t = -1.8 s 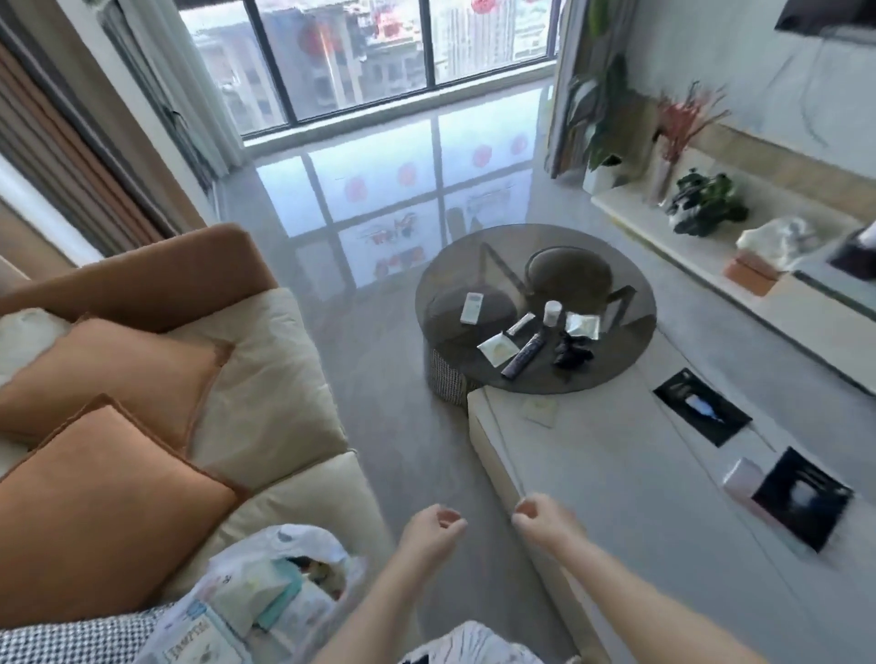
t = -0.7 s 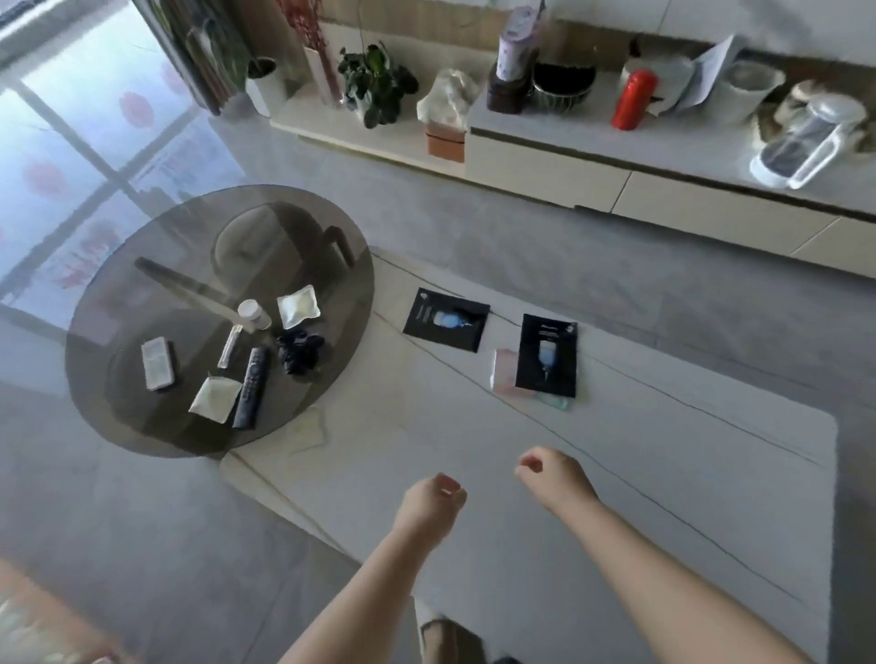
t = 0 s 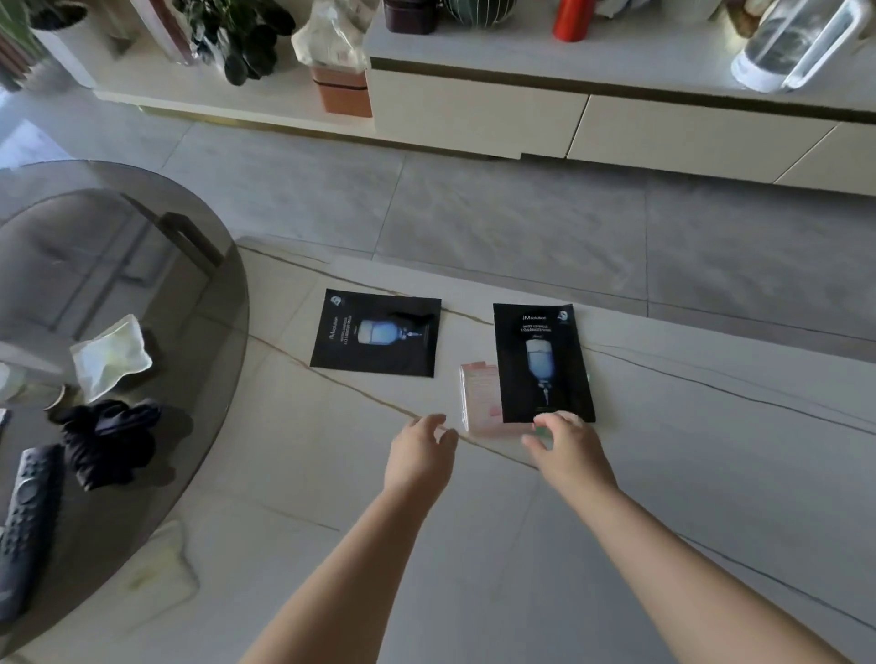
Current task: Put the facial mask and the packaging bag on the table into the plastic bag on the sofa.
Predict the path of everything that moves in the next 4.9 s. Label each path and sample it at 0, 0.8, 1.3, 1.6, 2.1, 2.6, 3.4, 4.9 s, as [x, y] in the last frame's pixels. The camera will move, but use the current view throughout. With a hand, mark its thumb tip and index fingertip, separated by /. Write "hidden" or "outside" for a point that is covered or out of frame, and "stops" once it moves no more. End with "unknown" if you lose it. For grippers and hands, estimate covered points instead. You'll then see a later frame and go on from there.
black facial mask packet: [376, 333] [391, 351] [383, 462] [382, 465] [362, 473] [360, 494] [418, 475] outside
black facial mask packet: [542, 363] [521, 370] [476, 467] [475, 462] [462, 439] [375, 484] [422, 469] outside
pink packet: [485, 400] [485, 400] [485, 400] [485, 400] [485, 400] [485, 400] [485, 400] outside
teal packet: [563, 415] [563, 415] [563, 415] [563, 415] [563, 415] [563, 415] [558, 428] outside
left hand: [449, 426]/[441, 409] [446, 408]/[435, 380] [410, 533]/[412, 501] [400, 489]/[344, 495] [363, 506]/[350, 497] [368, 504]/[354, 505] [412, 481]/[398, 481] outside
right hand: [526, 432]/[535, 416] [485, 424]/[499, 382] [487, 498]/[497, 451] [481, 492]/[528, 432] [489, 437]/[493, 440] [438, 458]/[444, 435] [540, 440]/[571, 427] outside

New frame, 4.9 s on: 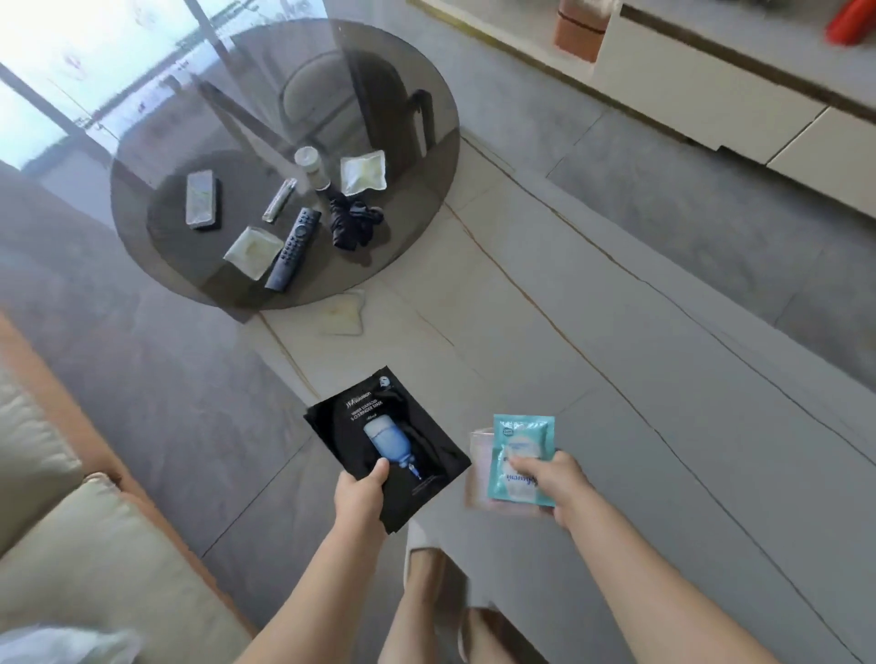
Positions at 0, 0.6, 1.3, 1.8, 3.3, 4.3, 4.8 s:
white plastic bag: [68, 648] [68, 648] [68, 648] [68, 648] [68, 648] outside outside
black facial mask packet: [379, 449] outside outside outside outside hidden hidden
black facial mask packet: [391, 444] outside outside outside outside outside outside
pink packet: [493, 472] [201, 600] outside outside outside stops
teal packet: [523, 459] [248, 542] outside outside outside stops
left hand: [387, 462]/[377, 458] outside outside outside outside outside outside
right hand: [506, 462]/[514, 455] [241, 568]/[208, 566] outside outside outside outside outside

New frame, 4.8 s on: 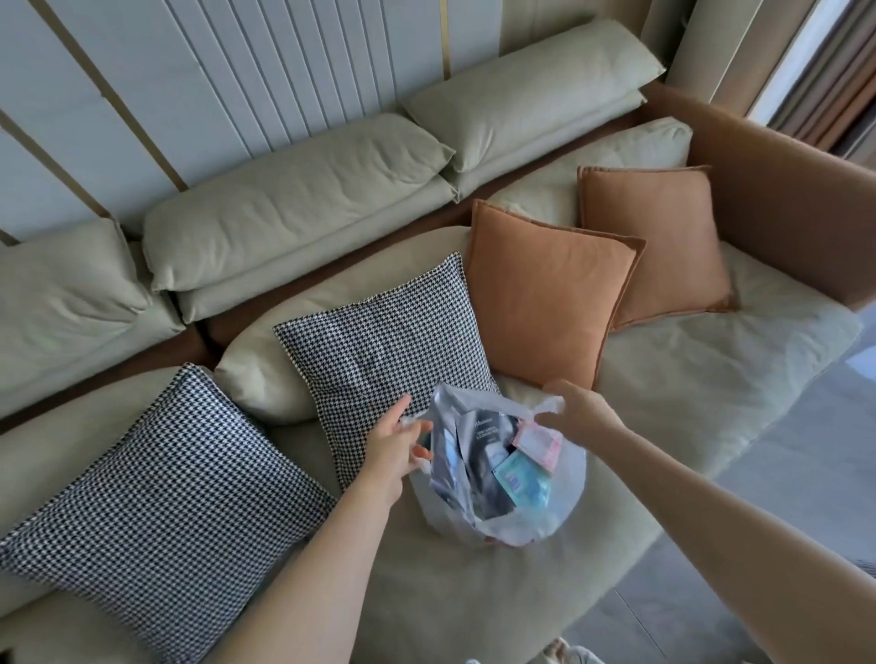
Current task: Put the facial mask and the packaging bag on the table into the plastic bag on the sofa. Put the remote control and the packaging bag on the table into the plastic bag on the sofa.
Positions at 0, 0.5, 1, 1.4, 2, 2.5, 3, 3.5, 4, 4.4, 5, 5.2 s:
white plastic bag: [495, 468] [508, 465] [514, 474] [503, 479] stops
left hand: [420, 425]/[410, 397] [414, 419]/[406, 400] [417, 422]/[415, 402] [422, 445]/[411, 426] [728, 651]/[701, 605] outside outside outside outside outside outside outside
right hand: [535, 417]/[544, 391] [417, 463]/[438, 445] [476, 470]/[474, 469] [525, 492]/[525, 487] [736, 650]/[724, 638] outside outside outside outside outside outside outside

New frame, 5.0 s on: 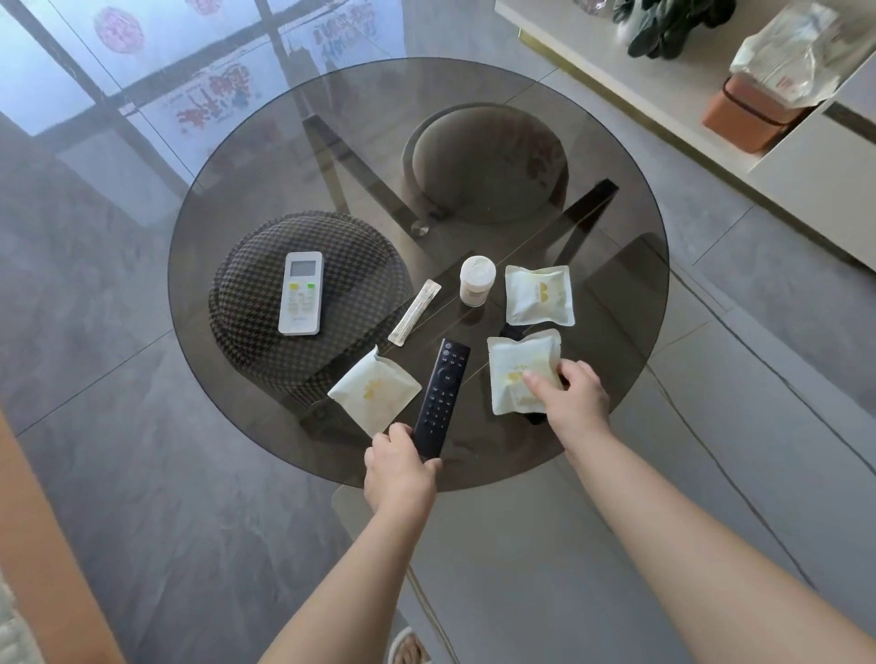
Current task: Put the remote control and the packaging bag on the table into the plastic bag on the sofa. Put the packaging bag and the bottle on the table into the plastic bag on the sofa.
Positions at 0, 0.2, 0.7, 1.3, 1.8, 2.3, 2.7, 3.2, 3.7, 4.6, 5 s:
white pouch with gold logo: [524, 372] [514, 381] [495, 440] outside hidden hidden hidden hidden hidden hidden hidden
black remote control: [439, 401] [436, 416] [409, 464] outside hidden hidden hidden outside outside outside hidden
black fabric scrunchie: [537, 376] [542, 372] [515, 389] outside hidden hidden hidden hidden hidden hidden hidden
left hand: [434, 453]/[408, 436] [436, 472]/[424, 472] [421, 507]/[423, 513] outside unknown
right hand: [526, 371]/[537, 374] [519, 380]/[531, 373] [506, 437]/[514, 422] outside unknown

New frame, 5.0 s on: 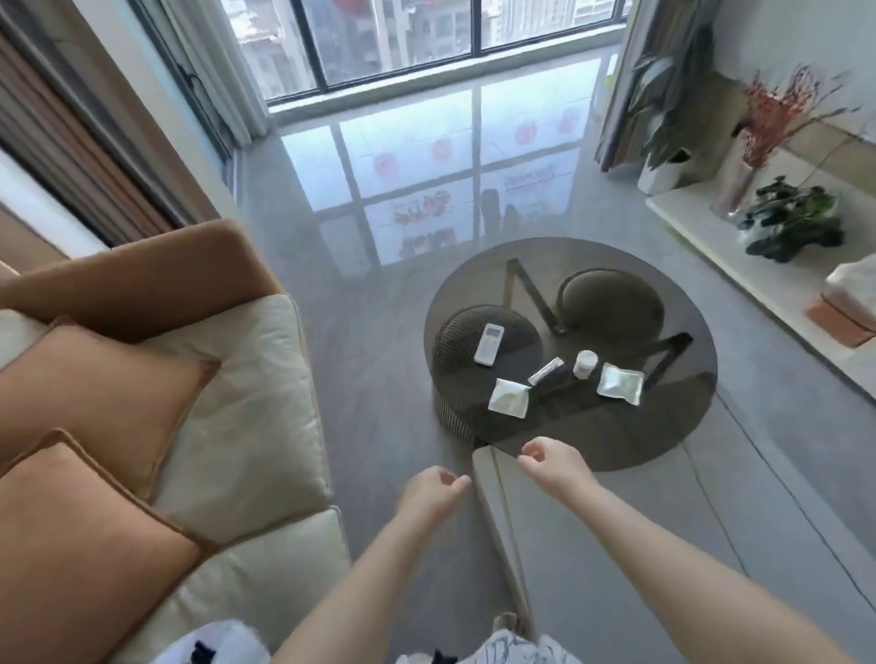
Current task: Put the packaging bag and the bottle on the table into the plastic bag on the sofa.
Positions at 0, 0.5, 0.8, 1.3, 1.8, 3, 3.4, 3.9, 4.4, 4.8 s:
white pouch with gold logo: [509, 397] [509, 397] [509, 397] [509, 398] [516, 404] [462, 412] [368, 472] [221, 639] outside outside
white stick sachet: [545, 371] [545, 371] [545, 371] [545, 371] [549, 365] [535, 383] [448, 412] [251, 527] outside outside
small white bottle: [584, 364] [584, 364] [584, 364] [584, 364] [584, 364] [522, 389] [431, 431] [237, 578] outside outside
left hand: [467, 473]/[459, 483] [503, 405]/[493, 411] [495, 380]/[484, 384] [512, 387]/[486, 377] [517, 389]/[496, 387] [463, 396]/[454, 400] [364, 455]/[359, 457] [180, 661]/[186, 651] outside outside
right hand: [523, 455]/[522, 451] [563, 410]/[562, 411] [545, 387]/[548, 390] [535, 368]/[550, 375] [546, 371]/[550, 372] [518, 383]/[529, 385] [426, 421]/[440, 426] [235, 557]/[251, 558] outside outside

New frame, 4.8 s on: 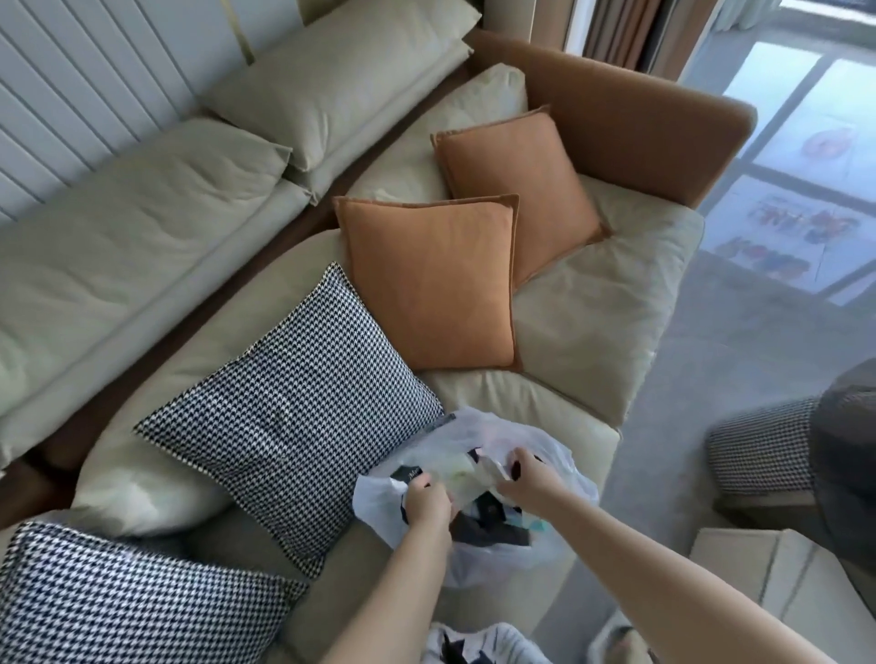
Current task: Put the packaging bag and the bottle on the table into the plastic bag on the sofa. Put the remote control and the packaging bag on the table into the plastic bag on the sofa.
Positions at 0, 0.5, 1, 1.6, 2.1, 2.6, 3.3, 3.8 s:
small white bottle: [515, 500] [563, 508] stops
left hand: [431, 491]/[431, 472] [531, 490]/[524, 474] [786, 487]/[766, 478] outside outside outside outside outside
right hand: [499, 481]/[515, 458] [578, 488]/[565, 478] [830, 504]/[818, 496] outside outside outside outside outside

